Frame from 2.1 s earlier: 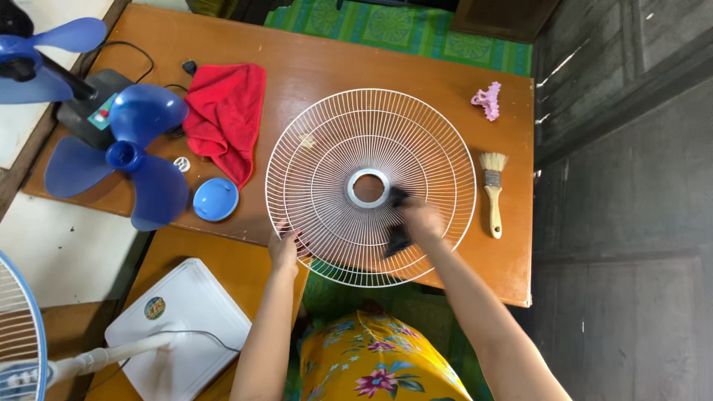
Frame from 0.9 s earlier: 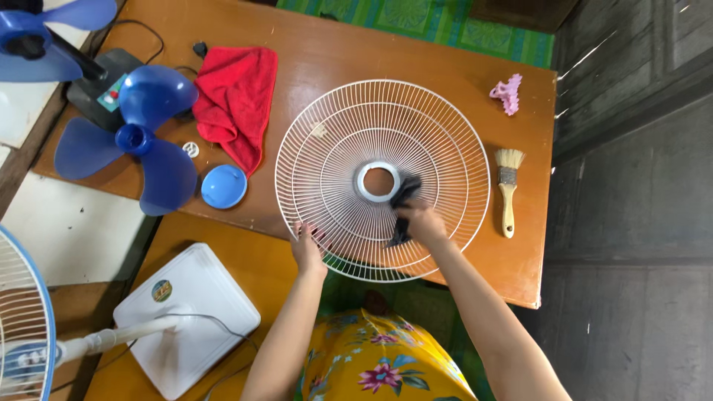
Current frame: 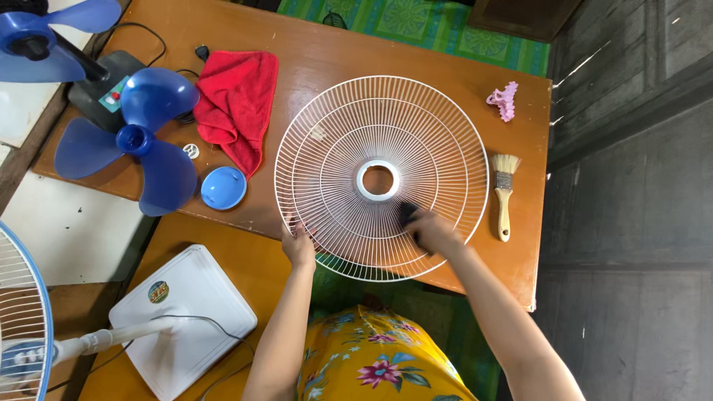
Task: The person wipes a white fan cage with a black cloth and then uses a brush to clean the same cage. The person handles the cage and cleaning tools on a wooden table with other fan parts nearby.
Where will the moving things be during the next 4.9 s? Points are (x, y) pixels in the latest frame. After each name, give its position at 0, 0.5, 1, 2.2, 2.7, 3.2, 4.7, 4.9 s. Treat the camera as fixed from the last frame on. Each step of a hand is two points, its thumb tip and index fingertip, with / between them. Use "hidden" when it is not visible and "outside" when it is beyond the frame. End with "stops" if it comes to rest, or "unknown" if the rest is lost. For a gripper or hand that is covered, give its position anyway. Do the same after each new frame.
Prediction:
white wire fan cage: (380, 179) (376, 179) (378, 178) (380, 181) (371, 117) (360, 174) (380, 172) (380, 172)
black cloth: (412, 221) (382, 241) (369, 250) (457, 218) (477, 244) (482, 236) (397, 183) (394, 182)
left hand: (299, 223)/(291, 213) (296, 221)/(289, 211) (300, 224)/(292, 213) (391, 266)/(380, 263) (327, 184)/(337, 186) (279, 216)/(292, 212) (364, 200)/(353, 177) (363, 201)/(353, 179)
right hand: (425, 238)/(408, 232) (390, 263)/(375, 261) (366, 270)/(353, 266) (440, 251)/(448, 227) (508, 235)/(507, 215) (513, 226)/(509, 205) (367, 174)/(372, 161) (366, 174)/(370, 165)

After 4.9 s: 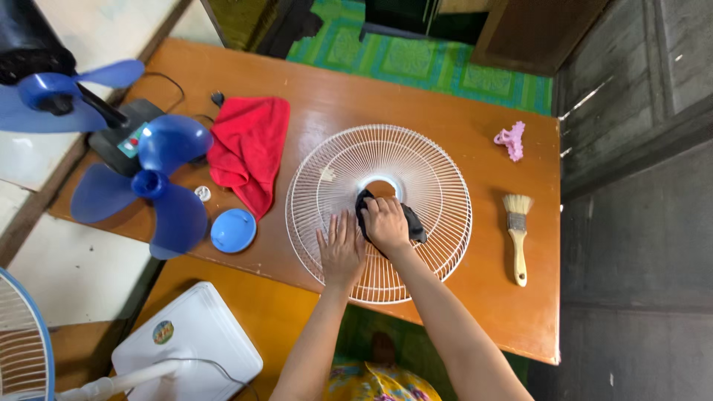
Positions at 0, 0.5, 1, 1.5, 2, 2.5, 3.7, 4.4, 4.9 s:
black cloth: (392, 219) (403, 215) (433, 255) (425, 249) (421, 249) (413, 237) (399, 242) (379, 241) (371, 253)
left hand: (362, 239)/(352, 217) (362, 239)/(353, 215) (362, 237)/(353, 213) (361, 236)/(352, 212) (360, 236)/(351, 212) (361, 236)/(352, 212) (358, 236)/(351, 213) (413, 230)/(408, 212) (394, 243)/(392, 221)
right hand: (364, 212)/(368, 203) (399, 208)/(404, 191) (429, 257)/(438, 236) (419, 233)/(426, 215) (387, 242)/(393, 223) (418, 204)/(424, 189) (406, 244)/(402, 230) (409, 233)/(417, 207) (411, 228)/(417, 207)

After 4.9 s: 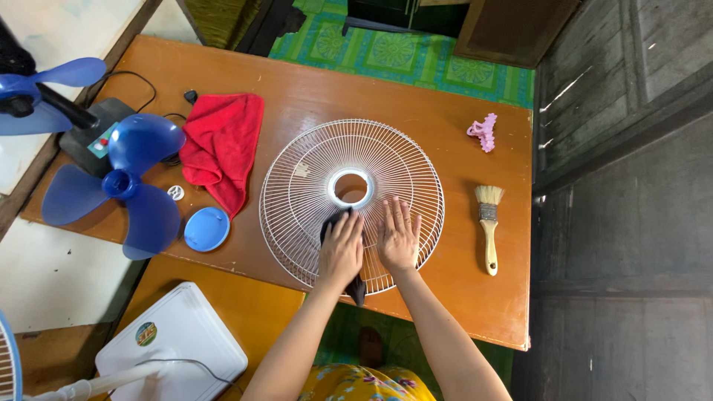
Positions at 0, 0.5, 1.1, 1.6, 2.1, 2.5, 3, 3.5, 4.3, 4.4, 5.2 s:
black cloth: (340, 247) (320, 246) (322, 220) (311, 235) (289, 216) (295, 198) (301, 197) (293, 174) (311, 181) (307, 176) (304, 191)
left hand: (363, 237)/(361, 216) (334, 243)/(329, 224) (322, 212)/(316, 194) (337, 219)/(332, 200) (307, 199)/(302, 183) (316, 177)/(310, 162) (335, 183)/(338, 166) (322, 154)/(321, 140) (352, 176)/(355, 158) (350, 169)/(354, 152) (340, 188)/(344, 173)

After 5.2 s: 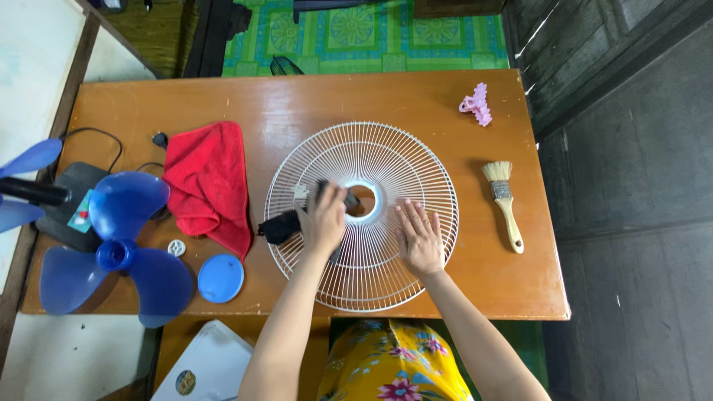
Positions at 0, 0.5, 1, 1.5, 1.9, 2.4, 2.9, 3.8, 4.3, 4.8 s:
black cloth: (306, 218) (332, 242) (294, 261) (327, 300) (286, 288) (291, 286) (313, 270) (281, 176) (351, 229) (315, 235)
left hand: (342, 205)/(343, 188) (368, 251)/(369, 234) (316, 257)/(309, 243) (350, 297)/(336, 284) (297, 276)/(282, 265) (280, 265)/(266, 255) (331, 269)/(327, 248) (297, 183)/(301, 169) (371, 246)/(383, 238) (355, 246)/(336, 225)
right hand: (397, 231)/(399, 207) (398, 229)/(398, 205) (394, 225)/(396, 202) (394, 225)/(396, 201) (395, 223)/(397, 199) (393, 221)/(394, 198) (394, 221)/(395, 197) (397, 226)/(400, 203) (405, 229)/(407, 207) (503, 229)/(521, 216)

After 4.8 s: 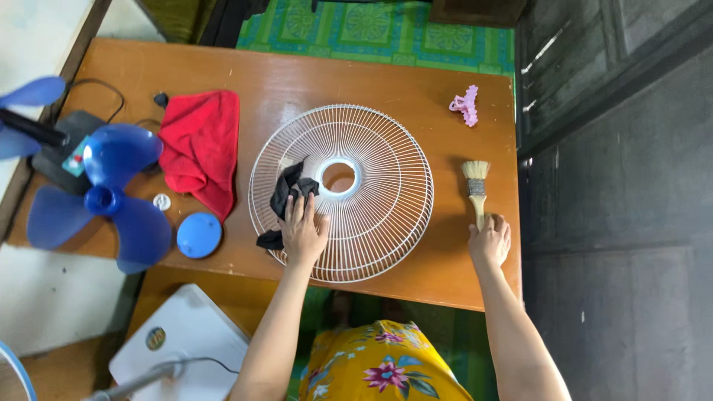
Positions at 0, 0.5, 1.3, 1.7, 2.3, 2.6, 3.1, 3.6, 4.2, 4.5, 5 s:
black cloth: (290, 200) (285, 204) (281, 206) (283, 208) (281, 209) (284, 208) (272, 217) (266, 216) (263, 218) (262, 219) (262, 229)
wooden-handled paintbrush: (478, 199) (445, 177) (369, 194) (357, 199) (365, 229) (354, 206) (343, 216) (341, 205) (342, 204) (342, 219) (343, 220)
left hand: (327, 217)/(312, 194) (343, 235)/(310, 198) (338, 239)/(308, 201) (339, 238)/(309, 202) (340, 239)/(308, 202) (335, 255)/(311, 203) (332, 256)/(295, 207) (316, 266)/(291, 209) (317, 267)/(292, 212) (317, 267)/(289, 211) (319, 264)/(281, 213)
right hand: (473, 226)/(492, 215) (473, 195)/(474, 188) (377, 190)/(382, 188) (363, 194)/(369, 189) (356, 207)/(363, 206) (360, 198)/(365, 197) (343, 206)/(349, 208) (349, 184)/(353, 182) (350, 188)/(350, 189) (343, 207)/(346, 209) (344, 207)/(347, 212)

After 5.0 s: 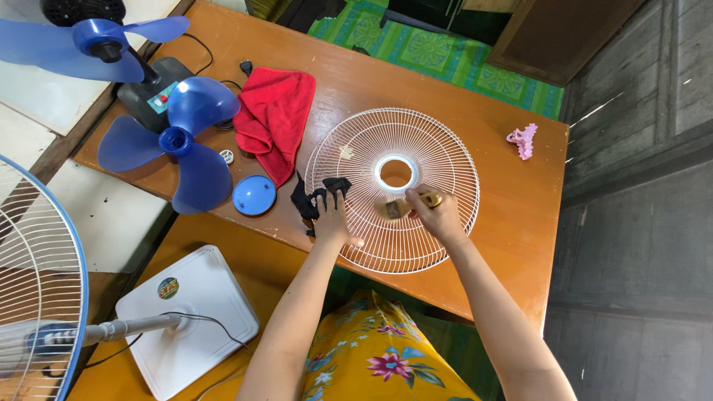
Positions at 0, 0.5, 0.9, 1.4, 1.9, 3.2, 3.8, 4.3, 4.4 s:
wooden-handled paintbrush: (408, 205) (407, 210) (386, 215) (404, 184) (395, 184) (384, 148) (381, 151) (401, 154) (415, 151)
right hand: (410, 193)/(409, 199) (408, 195)/(408, 202) (391, 198)/(389, 206) (411, 178)/(410, 185) (400, 181)/(397, 179) (387, 145)/(386, 147) (380, 149)/(381, 149) (396, 149)/(398, 149) (404, 146)/(408, 148)

